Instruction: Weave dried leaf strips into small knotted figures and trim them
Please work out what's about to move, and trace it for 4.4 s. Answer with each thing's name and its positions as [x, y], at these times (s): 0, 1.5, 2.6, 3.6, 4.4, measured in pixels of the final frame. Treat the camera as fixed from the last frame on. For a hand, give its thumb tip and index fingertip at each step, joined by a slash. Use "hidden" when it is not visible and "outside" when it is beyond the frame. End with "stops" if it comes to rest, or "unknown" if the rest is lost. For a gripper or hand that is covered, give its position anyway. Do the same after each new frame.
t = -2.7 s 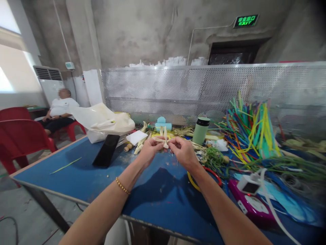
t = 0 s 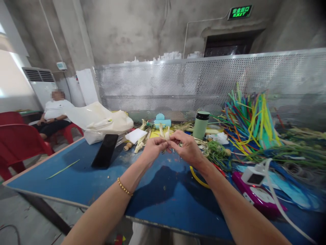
pale dried leaf strip figure: [167, 139] [167, 141] [170, 144] [170, 149] [169, 148]
left hand: [172, 144]/[170, 148] [169, 142]/[166, 141] [173, 144]/[168, 142] [176, 150]/[171, 150] [174, 149]/[171, 148]

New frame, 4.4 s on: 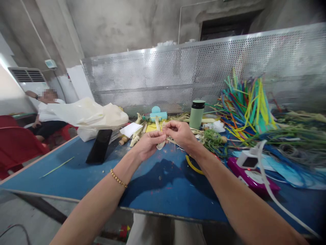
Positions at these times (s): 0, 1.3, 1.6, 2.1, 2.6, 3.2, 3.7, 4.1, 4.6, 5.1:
pale dried leaf strip figure: [162, 138] [160, 134] [161, 134] [161, 132] [161, 132] [163, 132] [163, 135] [163, 135] [159, 133] [159, 134]
left hand: [167, 138]/[165, 138] [164, 134]/[162, 138] [164, 134]/[163, 137] [163, 133]/[162, 133] [163, 133]/[162, 133] [164, 135]/[165, 137] [165, 136]/[167, 138] [165, 137]/[165, 139] [161, 133]/[159, 130] [162, 133]/[160, 134]
right hand: [163, 127]/[165, 131] [165, 134]/[166, 138] [164, 134]/[164, 137] [164, 134]/[166, 137] [163, 133]/[166, 137] [166, 129]/[167, 132] [163, 131]/[167, 134] [164, 130]/[167, 133] [160, 135]/[163, 140] [161, 137]/[163, 141]

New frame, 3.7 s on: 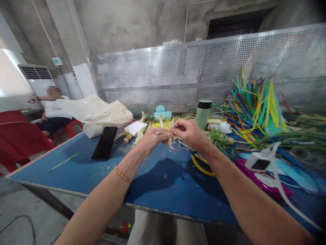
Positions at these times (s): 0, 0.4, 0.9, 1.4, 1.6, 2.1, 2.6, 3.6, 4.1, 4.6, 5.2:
pale dried leaf strip figure: [170, 133] [170, 133] [166, 132] [165, 133] [165, 133] [163, 130] [166, 132] [168, 136] [171, 137] [166, 134] [164, 132]
left hand: [172, 135]/[174, 137] [172, 136]/[172, 138] [168, 131]/[165, 129] [169, 132]/[166, 132] [169, 131]/[166, 133] [167, 130]/[164, 132] [170, 131]/[167, 135] [174, 141]/[171, 146] [175, 139]/[173, 141] [167, 133]/[167, 136] [165, 132]/[164, 133]
right hand: [170, 130]/[174, 133] [171, 128]/[174, 132] [166, 134]/[169, 139] [167, 136]/[169, 140] [167, 136]/[170, 140] [169, 130]/[172, 138] [171, 125]/[177, 130] [169, 131]/[165, 129] [170, 129]/[172, 130] [168, 131]/[168, 133] [168, 131]/[166, 134]

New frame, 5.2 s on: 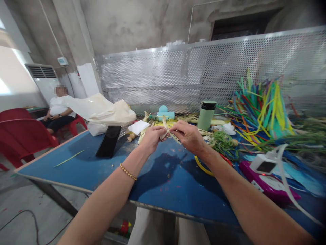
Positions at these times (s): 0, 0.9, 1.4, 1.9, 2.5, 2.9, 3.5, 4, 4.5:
right hand: [172, 131]/[170, 133] [173, 131]/[170, 132] [172, 132]/[175, 136] [173, 133]/[176, 137] [169, 135]/[171, 138] [173, 129]/[176, 130] stops

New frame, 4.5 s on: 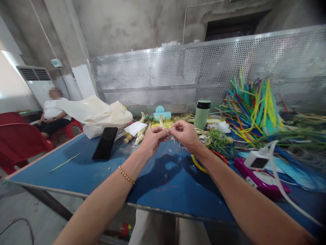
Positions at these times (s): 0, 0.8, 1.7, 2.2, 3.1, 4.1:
pale dried leaf strip figure: [169, 131] [166, 128] [163, 129] [163, 129] [167, 130] [168, 128]
left hand: [171, 132]/[167, 132] [165, 126]/[160, 128] [166, 130]/[162, 131] [166, 128]/[163, 131] [171, 133]/[167, 133] [167, 128]/[161, 131]
right hand: [169, 129]/[173, 131] [170, 130]/[172, 135] [167, 131]/[164, 131] [168, 130]/[165, 132] [169, 129]/[171, 133] [170, 124]/[174, 132]

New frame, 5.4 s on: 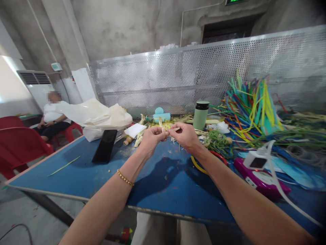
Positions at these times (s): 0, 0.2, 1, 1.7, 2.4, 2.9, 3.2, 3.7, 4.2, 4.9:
pale dried leaf strip figure: [167, 131] [166, 131] [166, 134] [166, 132] [168, 134] [170, 136] [170, 137] [172, 140] [173, 140] [173, 144]
left hand: [172, 133]/[167, 134] [173, 135]/[169, 133] [169, 137]/[167, 136] [170, 135]/[164, 133] [171, 136]/[168, 135] [172, 139]/[170, 138] [174, 140]/[170, 138] [175, 143]/[171, 139] [176, 143]/[170, 140] [176, 148]/[171, 144]
right hand: [170, 131]/[170, 132] [171, 130]/[171, 131] [167, 130]/[169, 133] [167, 132]/[171, 135] [170, 133]/[171, 136] [171, 134]/[171, 136] [173, 135]/[172, 135] [172, 139]/[174, 136] [170, 132]/[180, 139] [176, 143]/[173, 141]

